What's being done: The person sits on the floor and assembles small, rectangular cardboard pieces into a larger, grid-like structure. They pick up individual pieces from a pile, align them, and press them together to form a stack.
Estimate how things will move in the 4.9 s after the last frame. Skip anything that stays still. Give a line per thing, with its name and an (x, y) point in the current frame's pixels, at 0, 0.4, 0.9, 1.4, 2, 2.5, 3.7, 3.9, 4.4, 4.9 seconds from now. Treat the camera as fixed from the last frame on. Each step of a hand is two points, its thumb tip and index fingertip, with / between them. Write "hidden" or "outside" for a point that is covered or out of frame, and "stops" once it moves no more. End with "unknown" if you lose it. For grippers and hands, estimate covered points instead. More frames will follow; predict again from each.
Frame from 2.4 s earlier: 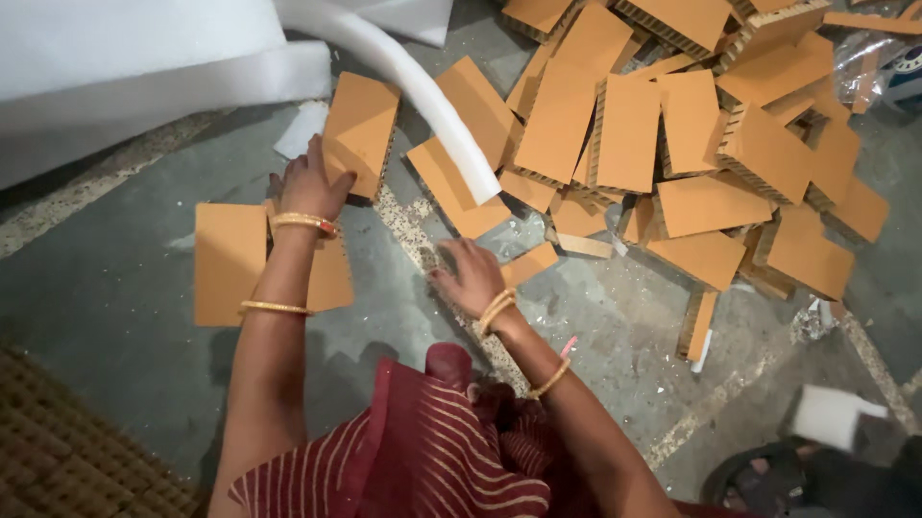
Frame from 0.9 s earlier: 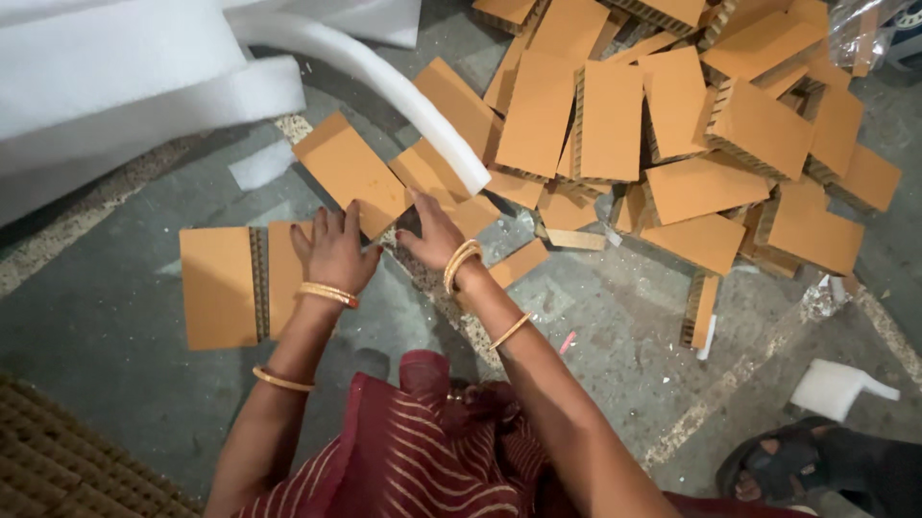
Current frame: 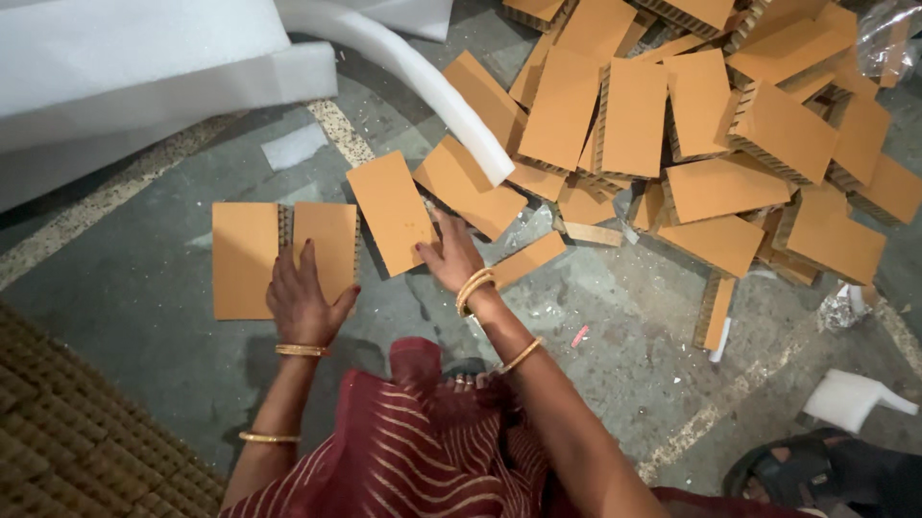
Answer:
orange honeycomb cardboard block with specks: (392, 211) (388, 221) (375, 237) (375, 238) (380, 230) stops
orange honeycomb cardboard piece: (468, 189) (468, 189) (468, 189) (468, 189) (458, 188) (495, 226) (396, 232) (430, 257) (430, 260) (508, 218)
glue-coated honeycomb cardboard piece: hidden hidden hidden hidden hidden hidden (592, 277) (592, 277) (594, 277) (656, 324)
left hand: (356, 287)/(308, 240) (347, 268)/(294, 231) (337, 261)/(292, 231) (245, 272)/(199, 267) (247, 291)/(221, 289) (321, 263)/(304, 237) (367, 247)/(365, 231) (395, 267)/(402, 238) (400, 261)/(406, 248) (465, 236)/(472, 187)
right hand: (418, 245)/(435, 204) (417, 270)/(426, 223) (403, 294)/(413, 242) (403, 296)/(410, 235) (449, 230)/(457, 181) (481, 266)/(511, 227) (590, 297)/(628, 276) (569, 290)/(629, 260) (554, 320)/(624, 290) (644, 323)/(736, 224)

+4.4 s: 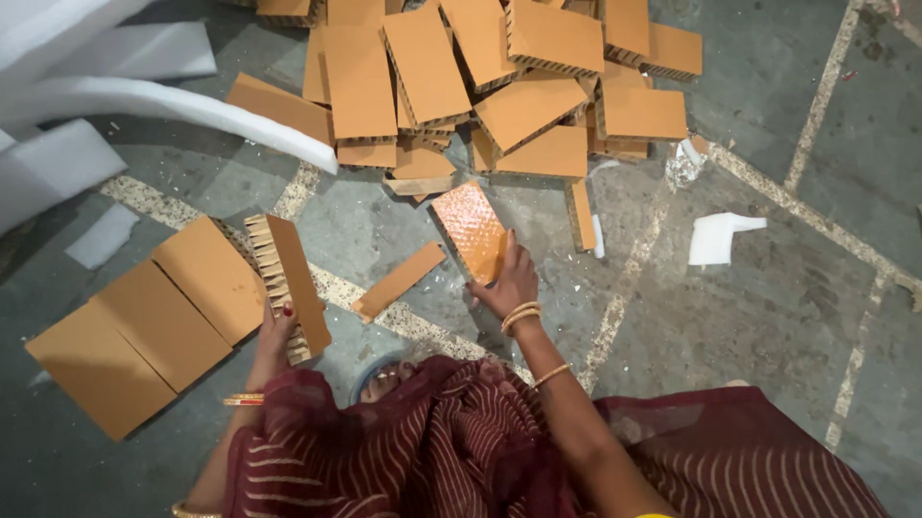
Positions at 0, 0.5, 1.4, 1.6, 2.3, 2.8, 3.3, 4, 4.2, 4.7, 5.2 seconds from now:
orange honeycomb cardboard piece: (290, 285) (327, 208) (377, 230) (394, 240) (400, 254) (369, 232) (370, 238) (365, 265) (381, 283) (404, 315) (414, 331)
glue-coated honeycomb cardboard piece: (473, 230) (479, 248) (403, 232) (418, 239) (425, 249) (393, 225) (392, 231) (400, 257) (414, 279) (444, 309) (455, 320)
left hand: (288, 299)/(294, 283) (327, 247)/(322, 198) (407, 265)/(384, 219) (422, 274)/(386, 209) (437, 297)/(385, 221) (371, 238)/(399, 230) (395, 254)/(407, 248) (421, 326)/(347, 209) (430, 360)/(358, 217) (480, 374)/(375, 244) (476, 381)/(389, 256)
right hand: (468, 285)/(516, 230) (510, 251)/(541, 129) (415, 243)/(435, 180) (427, 244)/(434, 195) (448, 237)/(430, 200) (404, 220)/(408, 197) (399, 238)/(408, 189) (440, 306)/(432, 194) (460, 330)/(440, 207) (451, 380)/(465, 233) (473, 388)/(470, 240)

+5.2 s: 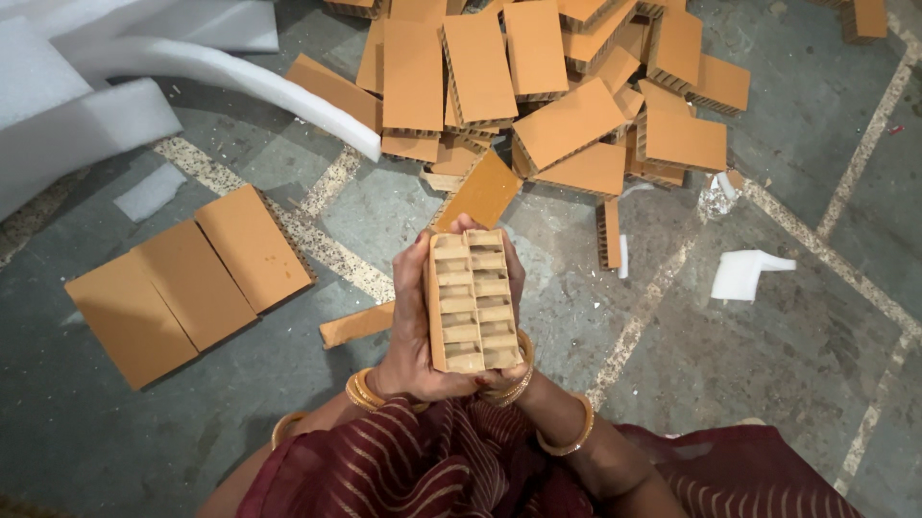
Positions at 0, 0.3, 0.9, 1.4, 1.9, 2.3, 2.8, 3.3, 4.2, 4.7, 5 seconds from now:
orange honeycomb cardboard piece: (454, 304) (430, 258) (387, 273) (319, 217) stops
glue-coated honeycomb cardboard piece: (493, 299) (464, 252) hidden hidden hidden hidden hidden hidden hidden hidden hidden
glue-coated honeycomb cardboard piece: (483, 189) (483, 189) (483, 189) (483, 189) (475, 192) (469, 206) (417, 228) (389, 236) (408, 225) (412, 236) (404, 235)
orange honeycomb cardboard piece: (568, 122) (568, 122) (568, 122) (568, 122) (568, 122) (568, 122) (568, 122) (565, 132) (437, 234) (441, 244) (434, 242)
left hand: (491, 374)/(425, 241) (471, 306)/(403, 208) (320, 247)/(353, 241) (274, 287)/(300, 276) (320, 285)/(340, 279) (389, 268)/(402, 258) (355, 246)/(393, 237) (328, 259)/(364, 248) (417, 250)/(411, 212) (432, 269)/(406, 213) (423, 264)/(398, 212)
right hand: (489, 379)/(502, 237) (434, 305)/(472, 207) (413, 275)/(406, 265) (366, 227)/(385, 199) (453, 217)/(524, 204) (448, 233)/(496, 199) (521, 195)/(541, 169) (560, 156)/(561, 160) (447, 248)/(453, 205) (454, 255)/(450, 216) (444, 257)/(444, 216)

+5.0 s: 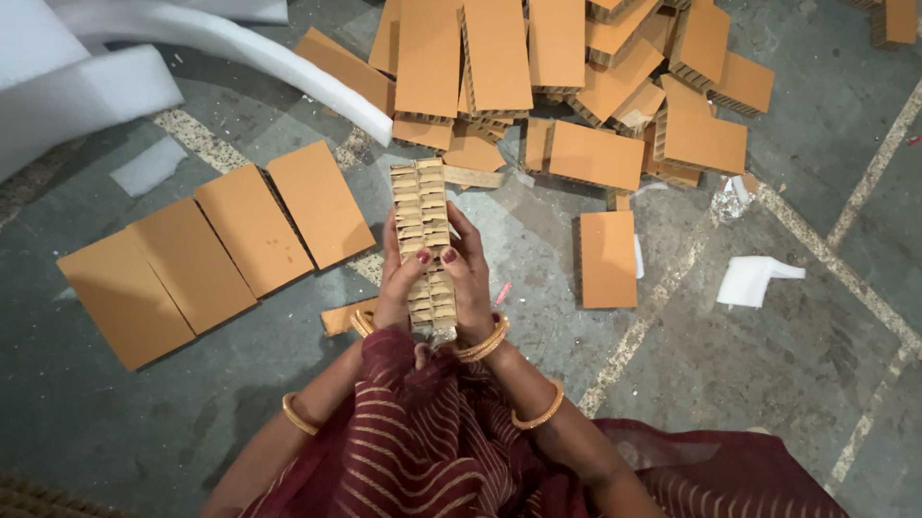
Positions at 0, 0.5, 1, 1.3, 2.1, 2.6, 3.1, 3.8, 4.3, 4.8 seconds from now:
glue-coated honeycomb cardboard piece: (411, 240) (408, 227) (401, 229) (403, 230) (416, 230) (445, 255) (461, 261) (444, 255) (418, 230) (438, 217)
orange honeycomb cardboard piece: (438, 236) (433, 224) (426, 225) (427, 226) (446, 228) (485, 244) (501, 251) (485, 245) (444, 222) (483, 212)
left hand: (424, 256)/(401, 199) (419, 231)/(410, 199) (405, 221)/(414, 209) (409, 223)/(409, 202) (434, 265)/(387, 185) (478, 325)/(412, 202) (491, 333)/(424, 205) (482, 329)/(411, 203) (394, 190)/(419, 171) (421, 228)/(399, 197)
right hand: (446, 250)/(448, 206) (445, 234)/(443, 198) (441, 226)/(431, 204) (439, 230)/(429, 202) (457, 286)/(466, 192) (517, 298)/(477, 223) (532, 309)/(480, 242) (509, 304)/(485, 214) (444, 203)/(437, 162) (490, 184)/(452, 180)

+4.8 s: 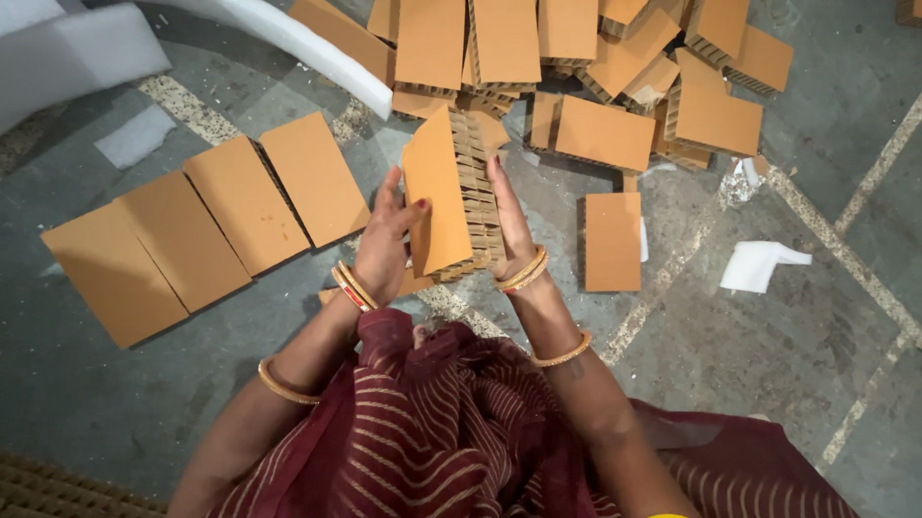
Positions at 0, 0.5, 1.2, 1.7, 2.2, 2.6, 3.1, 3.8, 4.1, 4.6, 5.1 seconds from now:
orange honeycomb cardboard block: (114, 273) (114, 273) (114, 273) (114, 273) (114, 273) (114, 273) (114, 273) (114, 273) (113, 271) (50, 335) outside
orange honeycomb cardboard block: (184, 240) (184, 240) (184, 240) (184, 240) (184, 240) (184, 240) (184, 240) (184, 240) (193, 237) (130, 285) (72, 315)
orange honeycomb cardboard block with specks: (246, 206) (246, 206) (246, 206) (246, 206) (246, 206) (246, 206) (246, 206) (246, 206) (253, 202) (176, 235) (108, 255)
orange honeycomb cardboard piece: (316, 178) (316, 178) (316, 178) (316, 178) (316, 178) (316, 178) (316, 178) (316, 178) (317, 176) (220, 194) (123, 203)
glue-coated honeycomb cardboard piece: (438, 194) (450, 194) (496, 209) (494, 234) (471, 221) (437, 224) (429, 203) (406, 186) stops
orange honeycomb cardboard piece: (486, 190) (488, 167) (491, 135) (485, 180) (460, 148) hidden hidden hidden hidden hidden hidden
left hand: (421, 206)/(398, 173) (417, 213)/(393, 160) (460, 270)/(441, 206) (457, 277)/(439, 216) (446, 262)/(426, 213) (393, 249)/(390, 220) (136, 251)/(136, 244) (119, 285)/(91, 278) (143, 274)/(131, 264) (80, 336)/(62, 329) (36, 377)/(8, 380)
right hand: (493, 161)/(453, 156) (487, 185)/(463, 168) (512, 215)/(503, 183) (503, 250)/(499, 200) (485, 223)/(483, 184) (454, 214)/(458, 187) (443, 187)/(444, 172) (420, 177)/(424, 147) (374, 182)/(384, 143) (294, 202)/(285, 159) (256, 223)/(241, 167)

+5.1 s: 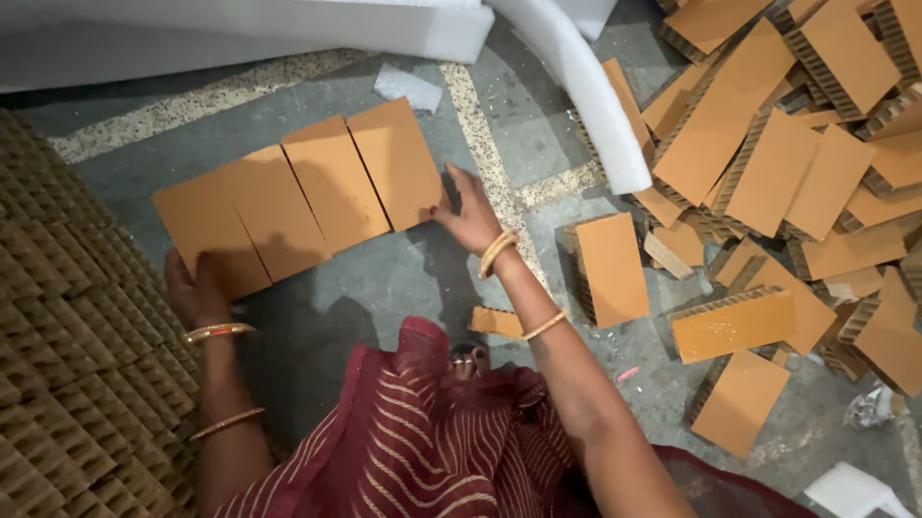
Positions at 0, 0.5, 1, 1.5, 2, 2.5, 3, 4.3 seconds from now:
orange honeycomb cardboard block: (210, 237) (202, 235) (193, 236) (184, 225) (193, 227) (192, 226) (192, 226) hidden
orange honeycomb cardboard block: (275, 213) (266, 210) (254, 204) (255, 195) stops
orange honeycomb cardboard block with specks: (336, 184) (321, 175) (309, 158) stops
orange honeycomb cardboard piece: (398, 163) (380, 148) (369, 125) stops
glue-coated honeycomb cardboard piece: (609, 269) (609, 269) (609, 269) (605, 258) (605, 257) (528, 206) (318, 198) (167, 228)
left hand: (202, 239)/(179, 228) (198, 253)/(184, 242) (198, 259)/(173, 249) (234, 246)/(177, 236) (228, 251)/(176, 240) (237, 241)/(211, 235) (322, 232)/(312, 206) (148, 248)/(157, 225)
right hand: (431, 208)/(449, 158) (426, 199)/(427, 156) (424, 201)/(441, 144) (567, 293)/(624, 243) (579, 294)/(629, 246) (507, 243)/(550, 191) (347, 263)/(360, 173) (450, 271)/(457, 239)

